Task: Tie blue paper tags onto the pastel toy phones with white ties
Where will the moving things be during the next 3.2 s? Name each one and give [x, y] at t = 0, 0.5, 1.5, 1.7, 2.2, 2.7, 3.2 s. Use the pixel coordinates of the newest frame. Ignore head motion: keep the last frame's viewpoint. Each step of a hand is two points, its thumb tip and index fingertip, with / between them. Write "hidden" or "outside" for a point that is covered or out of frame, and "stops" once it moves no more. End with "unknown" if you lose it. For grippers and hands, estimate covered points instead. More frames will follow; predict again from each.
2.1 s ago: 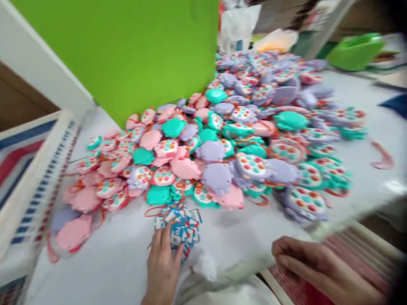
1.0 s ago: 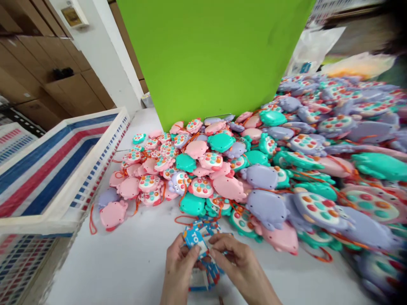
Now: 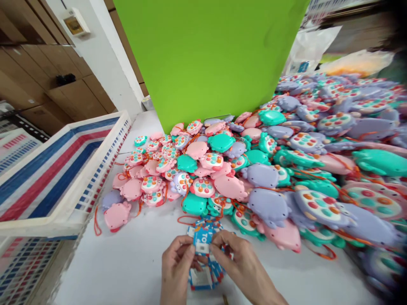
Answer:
blue paper tag: [203, 241] [209, 253] [212, 273] [215, 263] [217, 283] [210, 281] [204, 257]
thin white tie: [210, 245] hidden hidden hidden hidden [224, 257] [210, 257]
left hand: [196, 244]/[197, 246] [206, 255]/[209, 254] [206, 267]/[213, 262] [208, 263]/[211, 262] [210, 273]/[214, 273] [202, 268]/[204, 268] [205, 263]/[209, 268]
right hand: [213, 245]/[216, 257] [217, 248]/[210, 253] [210, 263]/[214, 276] [219, 258]/[217, 268] [219, 268]/[218, 278] [227, 260]/[231, 270] [213, 259]/[216, 271]

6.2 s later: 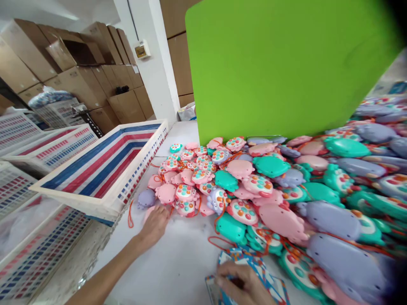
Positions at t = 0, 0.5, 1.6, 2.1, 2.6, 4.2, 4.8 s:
pink toy phone: [151, 215] [183, 230] [192, 236] [201, 242] [214, 250] [217, 245] [214, 255]
blue paper tag: hidden [195, 258] [221, 260] [243, 252] [232, 257] hidden [210, 232]
left hand: [168, 218]/[171, 222] [186, 229]/[188, 236] [197, 236]/[196, 245] unknown
right hand: [216, 277]/[215, 291] [187, 233]/[186, 240] [227, 257]/[226, 271] [252, 264]/[243, 269] [229, 242]/[219, 244] unknown

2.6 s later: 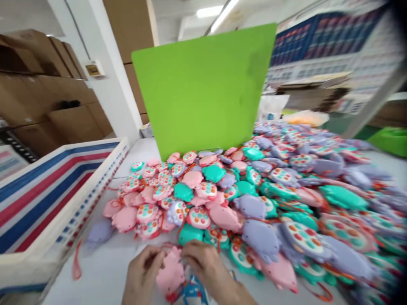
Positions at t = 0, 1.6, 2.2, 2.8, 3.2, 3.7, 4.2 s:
pink toy phone: [170, 272] [172, 265] [160, 268] stops
blue paper tag: [188, 273] hidden [171, 253] [171, 259] [170, 265] [167, 291] [169, 302]
left hand: [165, 254]/[163, 264] [166, 264]/[166, 266] [170, 268]/[173, 258] [167, 272]/[176, 250] [167, 270]/[172, 258] [164, 299]/[169, 300] outside

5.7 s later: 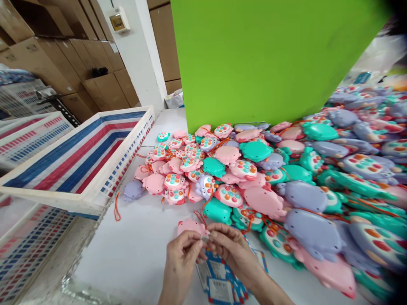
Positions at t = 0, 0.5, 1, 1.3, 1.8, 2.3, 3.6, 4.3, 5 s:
pink toy phone: [191, 229] [191, 229] [191, 229] [191, 229] [191, 229] [191, 229] [88, 167] hidden hidden
blue paper tag: [205, 240] [203, 237] [200, 236] [200, 237] [201, 238] [204, 239] [85, 158] hidden hidden
left hand: [203, 242]/[204, 243] [202, 241]/[203, 245] [200, 241]/[202, 248] [197, 240]/[199, 245] [202, 245]/[205, 249] [204, 247]/[207, 251] [82, 150]/[80, 152] outside outside
right hand: [212, 233]/[209, 232] [208, 243]/[206, 235] [204, 245]/[200, 247] [204, 243]/[202, 251] [205, 237]/[209, 254] [205, 241]/[208, 257] [247, 266]/[244, 266] outside outside

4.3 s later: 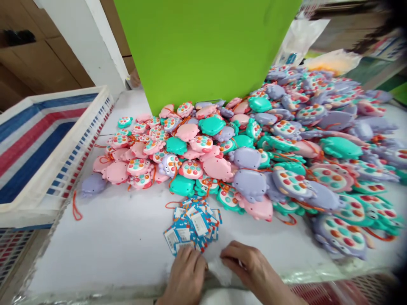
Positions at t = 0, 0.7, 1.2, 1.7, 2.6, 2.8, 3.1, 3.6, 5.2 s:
blue paper tag: hidden hidden hidden hidden [195, 222] [194, 224] [193, 234] [186, 234] hidden
thin white tie: hidden hidden [219, 242] [221, 233] [202, 221] [201, 223] [197, 226] [194, 227] hidden
left hand: [200, 263]/[205, 268] [217, 259]/[219, 254] [230, 261]/[237, 284] [198, 229]/[202, 210] [194, 223]/[193, 229] [194, 227]/[195, 231] [187, 228]/[193, 232] [186, 226]/[187, 236] [83, 206]/[88, 197]
right hand: [222, 258]/[220, 266] [238, 257]/[239, 267] [218, 246]/[215, 256] [223, 231]/[223, 242] [203, 222]/[208, 234] [202, 223]/[207, 235] [201, 226]/[202, 236] [198, 227]/[197, 234] unknown

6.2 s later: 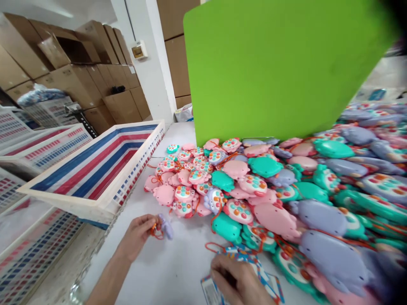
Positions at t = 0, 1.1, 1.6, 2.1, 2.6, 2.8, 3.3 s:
purple toy phone: [165, 226] [245, 253] [253, 260] [251, 257] [253, 256] [261, 258] [259, 254]
blue paper tag: hidden [222, 258] [239, 255] [241, 249] [242, 246] [243, 251] hidden
thin white tie: hidden hidden [239, 243] [260, 247] [252, 228] [247, 225] [248, 229]
left hand: [158, 219]/[160, 224] [217, 233]/[216, 239] [227, 228]/[228, 238] [228, 227]/[229, 237] [233, 231]/[233, 242] [237, 229]/[240, 238] [247, 232]/[248, 238]
right hand: [211, 267]/[213, 280] [219, 239]/[214, 245] [251, 246]/[248, 258] [281, 249]/[280, 265] [272, 231]/[264, 226] [259, 225]/[253, 220] [256, 227]/[250, 227]

